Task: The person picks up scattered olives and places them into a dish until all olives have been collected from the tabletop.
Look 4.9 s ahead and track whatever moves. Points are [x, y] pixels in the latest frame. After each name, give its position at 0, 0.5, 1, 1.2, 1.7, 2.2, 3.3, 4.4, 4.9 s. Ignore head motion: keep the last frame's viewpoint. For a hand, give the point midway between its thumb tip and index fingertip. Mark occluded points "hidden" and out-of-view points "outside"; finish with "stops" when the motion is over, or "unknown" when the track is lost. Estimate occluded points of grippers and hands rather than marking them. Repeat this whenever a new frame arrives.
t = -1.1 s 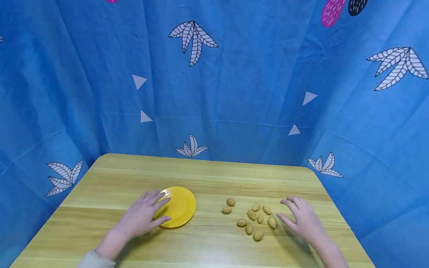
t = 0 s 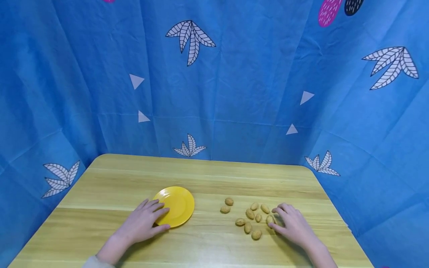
yellow-brown olive: [270, 221] [270, 221] [269, 219] [270, 217] [263, 209] [243, 203] [199, 201] [170, 199] [168, 198]
right hand: [271, 217] [271, 220] [271, 220] [272, 217] [264, 209] [246, 204] [202, 202] [174, 199] [172, 197]

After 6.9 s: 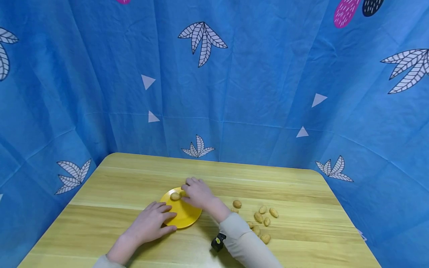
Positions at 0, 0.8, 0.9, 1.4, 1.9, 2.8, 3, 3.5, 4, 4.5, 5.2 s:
yellow-brown olive: [265, 238] [265, 238] [265, 238] [265, 238] [265, 238] [265, 238] [265, 238] [265, 239] [265, 239] [263, 232] [247, 215]
right hand: [184, 193] [210, 193] [215, 192] [236, 197] [254, 208] [268, 233] [267, 235] [266, 239] [266, 239] [265, 231] [249, 215]

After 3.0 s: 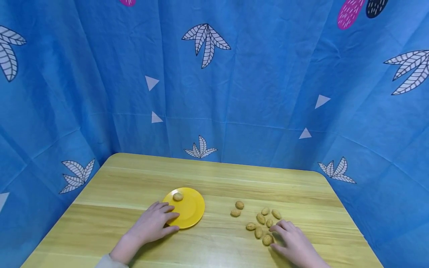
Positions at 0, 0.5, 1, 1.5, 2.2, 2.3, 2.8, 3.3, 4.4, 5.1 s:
yellow-brown olive: [267, 240] [268, 240] [267, 240] [266, 232] [249, 216] [246, 214] [225, 210] [210, 204] [190, 200] [188, 197]
right hand: [270, 236] [269, 239] [269, 240] [268, 232] [252, 215] [248, 214] [228, 210] [212, 204] [193, 200] [192, 197]

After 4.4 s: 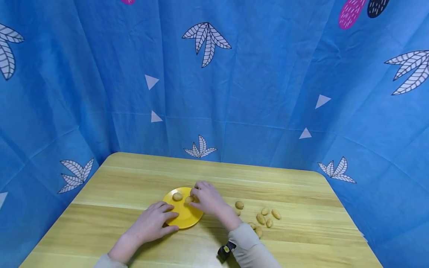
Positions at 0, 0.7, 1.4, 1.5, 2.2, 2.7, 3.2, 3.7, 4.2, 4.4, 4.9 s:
right hand: [192, 200] [192, 197] [190, 196] [190, 196] [195, 193] [208, 190] [228, 192] [241, 197] [253, 204] [256, 207] [259, 221]

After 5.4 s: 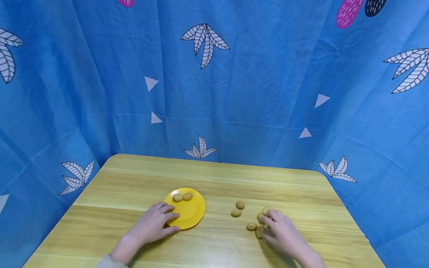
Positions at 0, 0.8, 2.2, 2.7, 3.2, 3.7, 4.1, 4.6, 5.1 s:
yellow-brown olive: [259, 232] [259, 232] [256, 233] [247, 226] [236, 217] [223, 211] [213, 206] [200, 204] [192, 203]
right hand: [260, 228] [261, 231] [258, 233] [249, 225] [239, 217] [225, 211] [215, 207] [203, 204] [194, 203]

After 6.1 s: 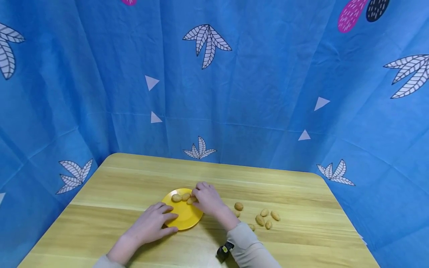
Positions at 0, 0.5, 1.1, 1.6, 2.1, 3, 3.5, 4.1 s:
yellow-brown olive: [252, 227] [252, 227] [252, 227] [252, 227] [252, 227] [252, 227] [249, 229] [243, 227]
right hand: [195, 200] [196, 198] [213, 194] [235, 198] [247, 205] [251, 225] [249, 227] [244, 224]

